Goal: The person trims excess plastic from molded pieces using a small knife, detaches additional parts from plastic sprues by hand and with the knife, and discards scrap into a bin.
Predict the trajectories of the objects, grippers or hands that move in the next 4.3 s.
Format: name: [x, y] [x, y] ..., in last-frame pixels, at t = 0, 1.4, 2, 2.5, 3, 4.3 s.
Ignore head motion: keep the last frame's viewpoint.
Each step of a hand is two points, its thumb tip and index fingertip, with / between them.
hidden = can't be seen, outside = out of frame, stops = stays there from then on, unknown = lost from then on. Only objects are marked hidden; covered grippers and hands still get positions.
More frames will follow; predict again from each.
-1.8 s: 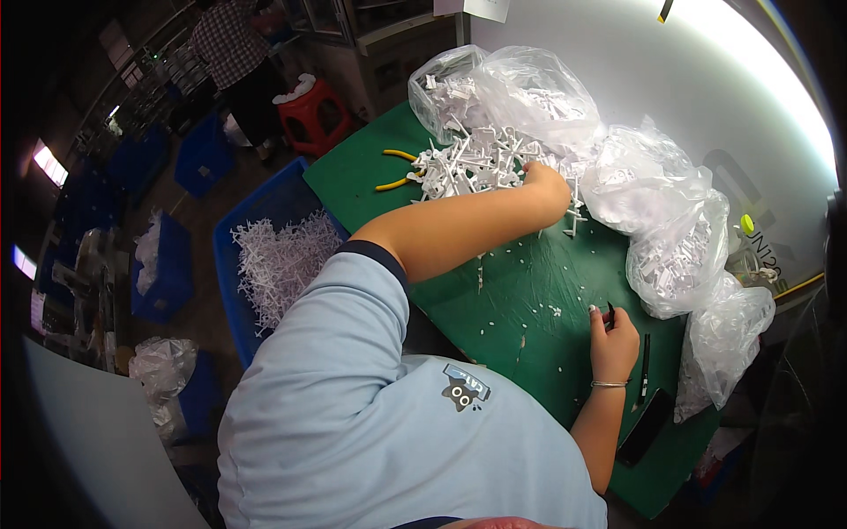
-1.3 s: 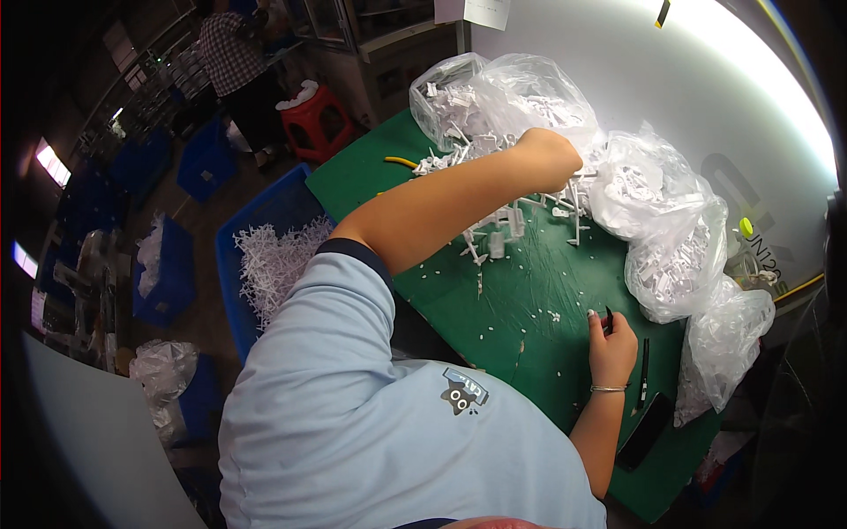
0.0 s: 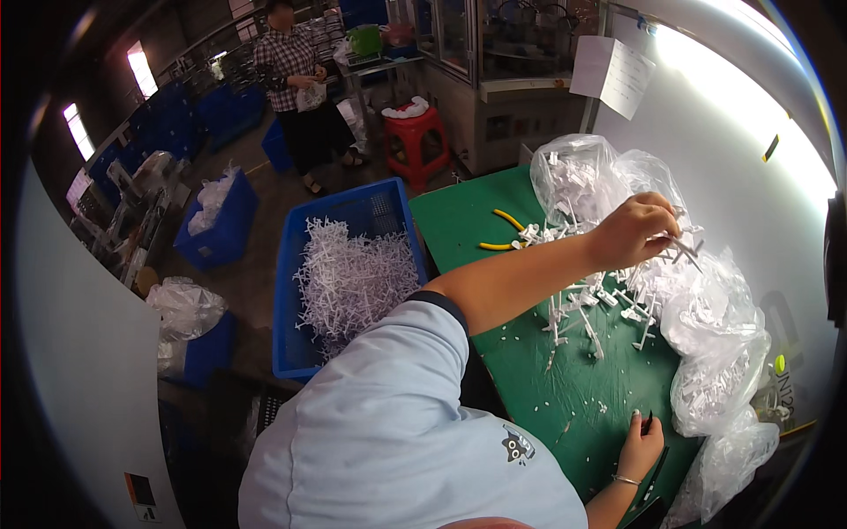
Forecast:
white plastic sprue: [682, 249] [480, 120] [224, 280] [366, 281] [450, 297] [592, 434]
white rectangular molded piece: hidden [487, 137] [241, 285] [356, 303] [410, 318] hidden
left hand: [670, 245]/[672, 236] [467, 140]/[458, 120] [225, 277]/[219, 286] [369, 287]/[366, 290] [435, 307]/[448, 300] [583, 428]/[586, 421]
right hand: [640, 415]/[640, 430] [647, 414]/[647, 430] [638, 414]/[649, 416] [637, 414]/[649, 419] [638, 415]/[648, 421] [594, 435]/[601, 430]

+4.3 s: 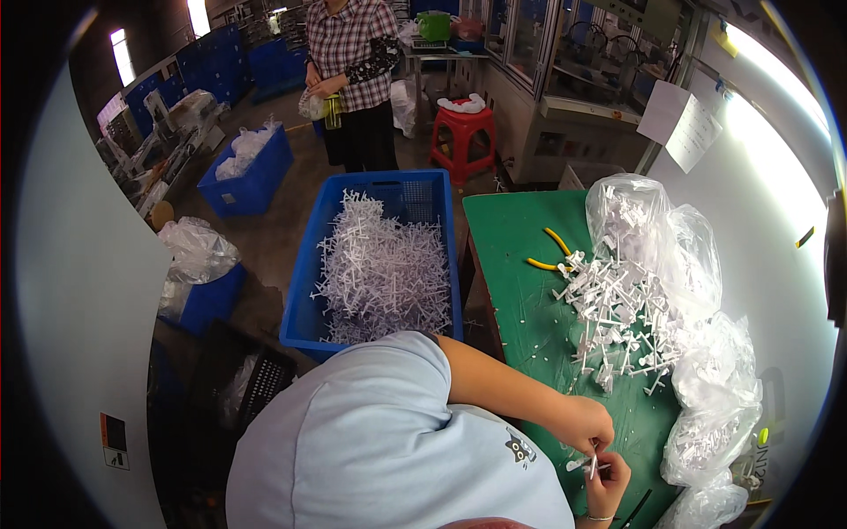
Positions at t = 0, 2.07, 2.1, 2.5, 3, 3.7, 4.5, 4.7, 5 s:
white plastic sprue: [592, 464] [650, 439] [649, 440] [647, 442] [647, 441] [654, 443] [659, 446] [661, 450] [658, 468]
white rectangular molded piece: hidden [644, 414] [643, 415] [641, 417] [641, 416] [649, 417] [657, 420] [660, 422] [676, 427]
left hand: [586, 456]/[590, 450] [570, 364]/[558, 361] [570, 364]/[558, 361] [568, 364]/[558, 361] [569, 358]/[557, 356] [412, 190]/[405, 177] [441, 211]/[445, 201] [592, 337]/[609, 316] [674, 431]/[679, 417]
right hand: [593, 465]/[599, 462] [641, 457]/[641, 458] [641, 457]/[641, 458] [640, 458]/[639, 458] [640, 457]/[639, 458] [645, 459]/[647, 458] [649, 464]/[652, 461] [650, 469]/[653, 464] [647, 476]/[651, 470]

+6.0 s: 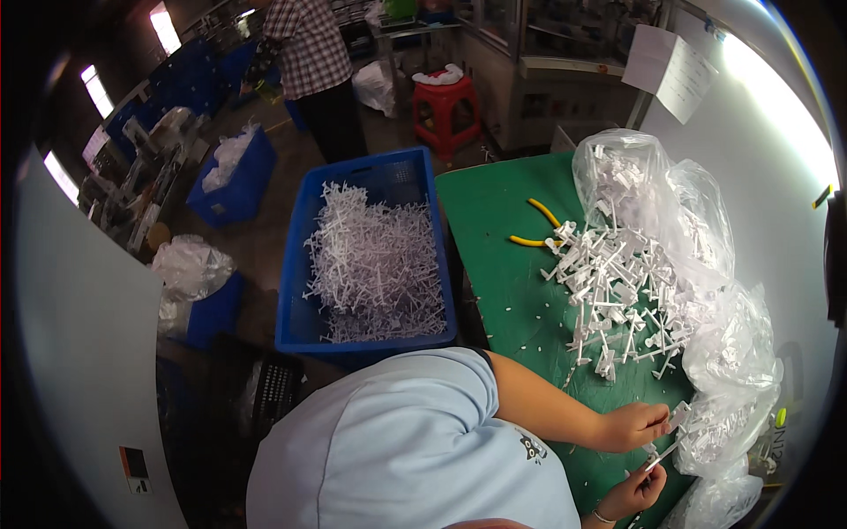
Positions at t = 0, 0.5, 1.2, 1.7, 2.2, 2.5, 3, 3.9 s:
small black knife: [644, 483] hidden hidden hidden [633, 485] [656, 490] [659, 465] [643, 467]
white plastic sprue: [663, 452] [667, 449] [671, 450] [660, 471] [651, 458] [646, 460] [627, 486] [628, 487]
white rectangular molded piece: [679, 415] hidden hidden hidden [667, 414] [665, 414] [655, 449] [656, 451]
small white molded piece: [650, 448] hidden hidden hidden [638, 446] [634, 445] [618, 470] [620, 471]
left hand: [667, 424]/[662, 425] [215, 144]/[189, 154] [435, 136]/[433, 124] [679, 437]/[695, 399] [667, 418]/[659, 431] [665, 412]/[659, 428] [655, 444]/[646, 457] [656, 451]/[646, 467]
right hand: [651, 465]/[650, 464] [666, 458]/[662, 461] [660, 458]/[656, 459] [655, 478]/[657, 474] [637, 464]/[639, 469] [670, 486]/[676, 466] [631, 459]/[657, 458] [637, 458]/[635, 464]

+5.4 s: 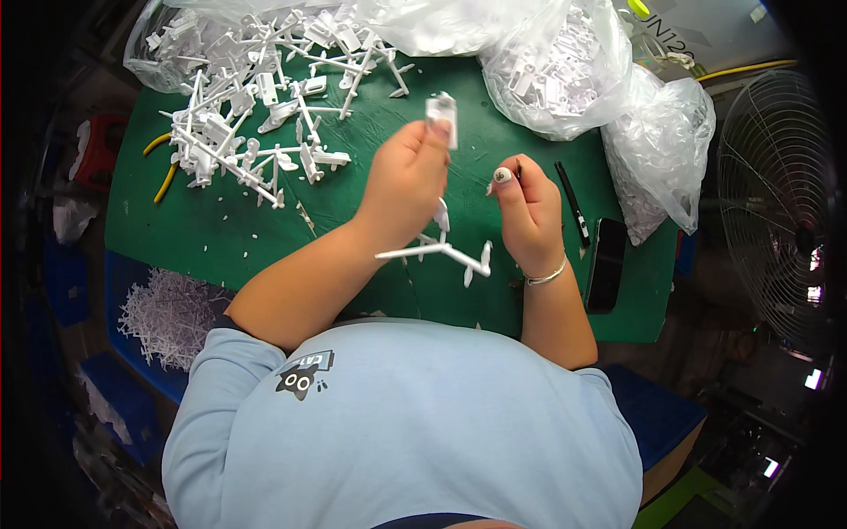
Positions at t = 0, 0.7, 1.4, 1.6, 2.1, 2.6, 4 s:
small black knife: [516, 172] [499, 220] hidden hidden hidden hidden hidden
white plastic sprue: [443, 250] [450, 221] [520, 206] [532, 205] [534, 189] [531, 200] [540, 202]
white rectangular molded piece: [442, 122] [427, 107] [477, 131] [486, 161] [469, 188] hidden hidden
small white molded piece: [441, 214] [442, 184] [503, 171] [519, 171] [518, 157] [515, 168] [530, 178]
left hand: [445, 124]/[448, 156] [420, 105]/[439, 134] [456, 140]/[469, 114] [483, 122]/[488, 146] [501, 147]/[502, 149] [517, 171]/[495, 183] [518, 160]/[517, 185]
right hand: [484, 179]/[492, 184] [453, 228]/[460, 218] [537, 196]/[533, 179] [549, 181]/[542, 175] [546, 166]/[546, 169] [545, 174]/[539, 169] [529, 179]/[518, 166]

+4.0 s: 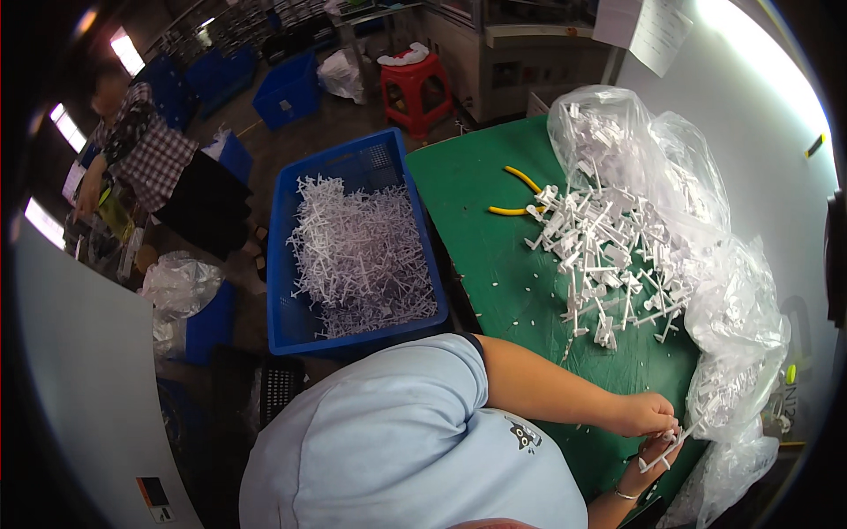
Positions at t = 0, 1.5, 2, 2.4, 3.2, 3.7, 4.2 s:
white plastic sprue: [667, 450] [671, 445] [674, 433] [669, 441] [696, 441] [675, 420] [675, 420]
small white molded piece: [668, 435] [666, 432] [670, 419] [663, 426] [665, 401] [667, 360] [766, 302]
left hand: [674, 421]/[660, 434] [671, 418]/[658, 432] [677, 409]/[661, 422] [673, 416]/[656, 429] [668, 393]/[649, 399] [671, 353]/[654, 363] [763, 303]/[744, 293]
right hand: [669, 435]/[666, 424] [667, 425]/[653, 428] [670, 418]/[655, 420] [663, 423]/[647, 427] [663, 426]/[641, 436] [672, 446]/[628, 446] [671, 444]/[640, 444]

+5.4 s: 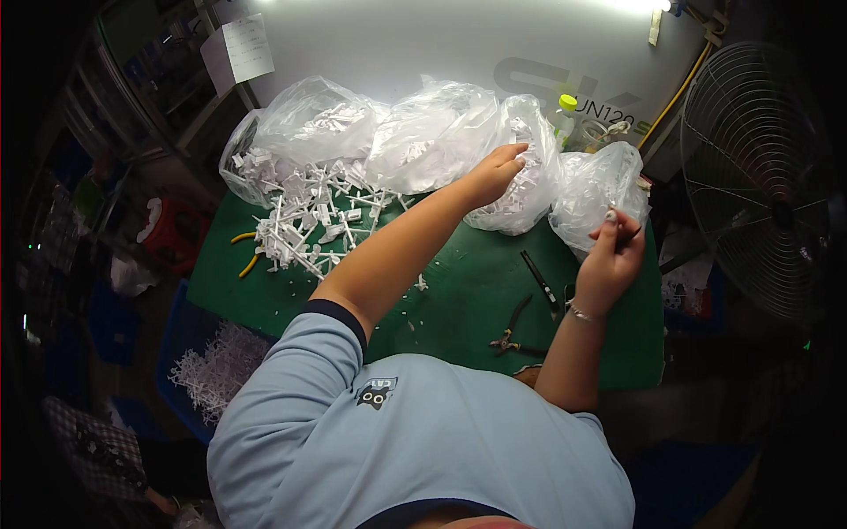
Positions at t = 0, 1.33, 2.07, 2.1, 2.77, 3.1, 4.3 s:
small black knife: [617, 238] [440, 196] [447, 173] [448, 172] [482, 164] [492, 198] [487, 234]
white plastic sprue: [421, 280] [294, 350] hidden hidden hidden hidden hidden
tangled bunch of white sprues with parts: hidden hidden [421, 177] [423, 175] [453, 173] [460, 200] [448, 243]
left hand: [519, 162]/[526, 154] [330, 343]/[330, 337] [259, 386]/[248, 384] [262, 385]/[251, 383] [346, 471]/[355, 478] [330, 482]/[339, 482] [322, 477]/[326, 478]
right hand: [610, 219]/[612, 212] [436, 204]/[445, 190] [443, 185]/[452, 177] [445, 183]/[454, 176] [477, 173]/[487, 167] [486, 208]/[498, 205] [476, 245]/[486, 244]

